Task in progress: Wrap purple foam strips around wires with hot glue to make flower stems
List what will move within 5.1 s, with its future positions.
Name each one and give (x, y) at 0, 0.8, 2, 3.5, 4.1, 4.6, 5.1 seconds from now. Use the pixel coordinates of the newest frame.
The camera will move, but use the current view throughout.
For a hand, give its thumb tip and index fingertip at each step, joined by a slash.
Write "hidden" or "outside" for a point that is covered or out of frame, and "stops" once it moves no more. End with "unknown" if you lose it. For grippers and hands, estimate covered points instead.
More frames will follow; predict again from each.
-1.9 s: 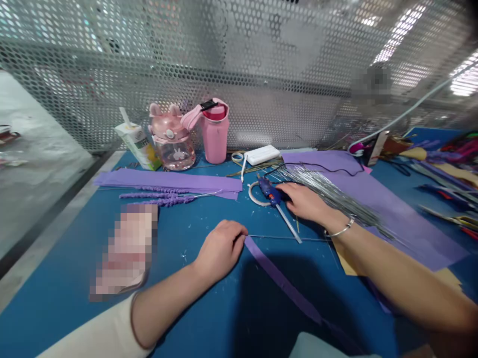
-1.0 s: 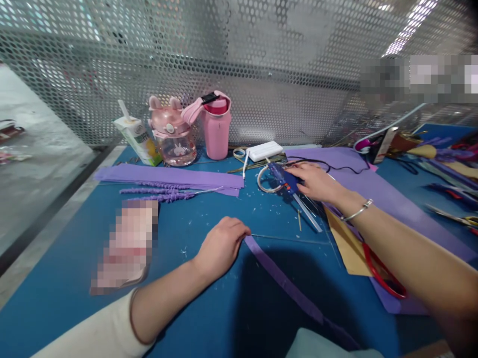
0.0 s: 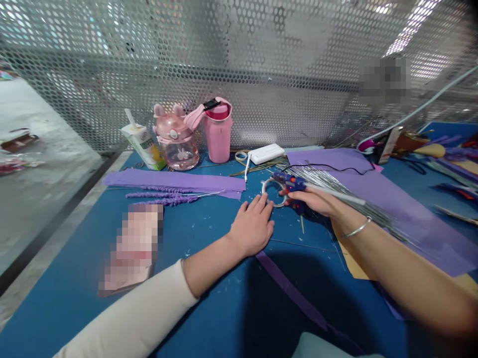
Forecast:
blue hot glue gun: (293, 185) (295, 231) (288, 240) (278, 197) (273, 202) stops
purple foam strip: (290, 288) (286, 284) (285, 285) (284, 283) (284, 281) (281, 278) (281, 278)
thin stem wire: (299, 245) (299, 245) (299, 245) (299, 245) (299, 245) (266, 231) (269, 234)
white tape ring: (275, 192) (266, 201) stops
left hand: (272, 222)/(273, 203) (246, 233)/(251, 232) (246, 235)/(250, 236) (243, 234)/(250, 231) (243, 234)/(249, 233) (219, 216)/(219, 206) (207, 212)/(207, 204)
right hand: (288, 195)/(281, 194) (302, 243)/(293, 247) (292, 252)/(288, 250) (296, 197)/(283, 185) (293, 200)/(289, 191) (273, 237)/(267, 228) (285, 239)/(276, 242)

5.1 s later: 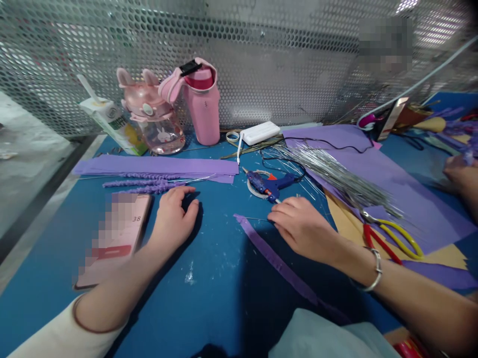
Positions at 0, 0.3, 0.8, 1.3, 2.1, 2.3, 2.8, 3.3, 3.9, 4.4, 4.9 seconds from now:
thin stem wire: (263, 220) (255, 218) (287, 223) (283, 226) (286, 226) (284, 226) (284, 225) (284, 223) (286, 223) (283, 219) (288, 218)
left hand: (197, 199)/(196, 190) (181, 196)/(179, 187) (241, 207)/(241, 212) (242, 215)/(239, 213) (243, 213)/(241, 217) (243, 214)/(240, 218) (245, 217)/(238, 212) (243, 217)/(238, 207) (246, 220)/(241, 218) (243, 223)/(239, 216) (242, 221)/(246, 228)
right hand: (281, 223)/(272, 226) (262, 221)/(259, 223) (258, 219)/(257, 221) (251, 223)/(249, 225) (251, 223)/(252, 229) (253, 223)/(250, 220) (255, 228)/(251, 228) (254, 227)/(251, 229) (253, 227)/(252, 229) (250, 224)/(253, 223) (254, 229)/(250, 229)

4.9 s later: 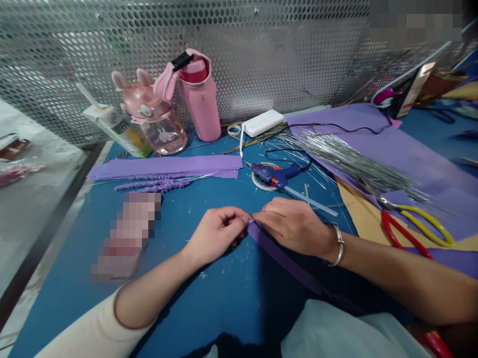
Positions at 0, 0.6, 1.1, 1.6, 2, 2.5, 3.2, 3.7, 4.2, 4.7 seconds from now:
purple foam strip: (286, 263) (285, 264) (287, 270) (283, 266) (283, 271) (277, 272) (300, 261) (305, 258) (281, 255) (277, 254)
thin stem wire: (295, 211) (295, 220) (285, 236) (291, 223) (302, 222) (297, 223) (301, 218) (301, 213) (292, 210) (288, 213)
left hand: (247, 216)/(253, 223) (246, 215)/(251, 219) (243, 232)/(250, 233) (248, 221)/(248, 215) (250, 214)/(248, 214) (252, 215)/(245, 212) (250, 214)/(244, 210) (248, 221)/(249, 218) (241, 211)/(244, 208) (228, 203)/(235, 197)
right hand: (260, 223)/(257, 223) (258, 223)/(256, 226) (272, 213)/(267, 191) (283, 189)/(283, 170) (256, 225)/(252, 222) (254, 232)/(257, 216) (252, 231)/(254, 223) (255, 225)/(255, 222) (265, 217)/(255, 214) (286, 191)/(291, 192)

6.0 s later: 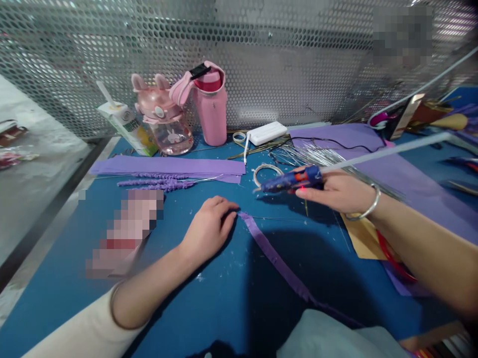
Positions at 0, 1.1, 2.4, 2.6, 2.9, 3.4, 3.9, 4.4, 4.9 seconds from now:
blue hot glue gun: hidden (286, 212) (290, 210) (289, 214) (303, 196) (402, 96) (272, 174) (281, 174) (281, 174)
left hand: (234, 211)/(241, 207) (244, 215)/(249, 215) (244, 216)/(248, 214) (244, 216)/(248, 214) (241, 215)/(248, 212) (238, 213)/(248, 210) (240, 214)/(249, 210) (239, 211)/(248, 207) (243, 216)/(247, 216)

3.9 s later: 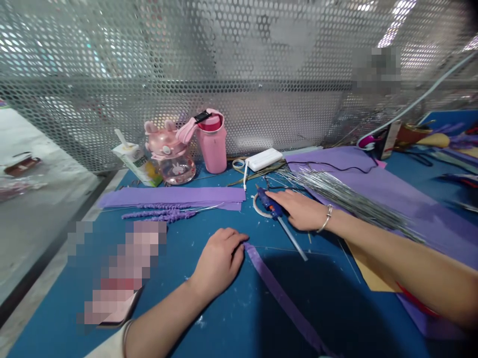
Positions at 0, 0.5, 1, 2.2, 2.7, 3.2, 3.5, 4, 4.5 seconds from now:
purple foam strip: (282, 296) (281, 296) (282, 297) (273, 296) (282, 294) (267, 292) (257, 275) (277, 298) (279, 303)
thin stem wire: (295, 249) (295, 249) (295, 249) (299, 254) (299, 255) (283, 246) (290, 230) (292, 228) (294, 218)
left hand: (242, 245)/(251, 240) (241, 242)/(250, 237) (245, 247)/(249, 247) (248, 240)/(251, 238) (254, 245)/(255, 244) (246, 236)/(246, 231) (239, 240)/(241, 236) (248, 245)/(254, 244) (255, 250)/(255, 252)
right hand: (289, 212)/(266, 192) (298, 170)/(296, 171) (285, 174)/(285, 153) (261, 254)/(264, 250) (262, 250)/(269, 243) (275, 259)/(291, 273) (267, 289)/(269, 282) (272, 237)/(264, 250) (267, 237)/(273, 255)

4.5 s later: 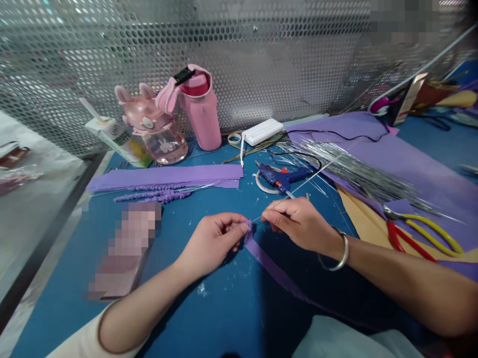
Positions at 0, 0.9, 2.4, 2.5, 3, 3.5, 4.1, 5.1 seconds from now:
purple foam strip: (278, 272) (289, 263) (297, 266) (297, 266) (294, 259) (302, 267) (307, 266) (307, 270)
thin stem wire: (295, 191) (321, 197) (319, 195) (319, 195) (307, 196) (298, 197) (292, 204) (298, 213)
left hand: (253, 225)/(254, 227) (244, 222)/(247, 217) (256, 234)/(252, 245) (256, 233)/(252, 245) (253, 224)/(255, 229) (249, 219)/(251, 220) (247, 230)/(253, 220) (253, 227)/(249, 241)
right hand: (266, 211)/(271, 228) (253, 230)/(258, 243) (259, 223)/(257, 232) (258, 224)/(257, 233) (261, 216)/(259, 220) (257, 226)/(251, 223) (255, 222)/(254, 226) (258, 226)/(255, 230)

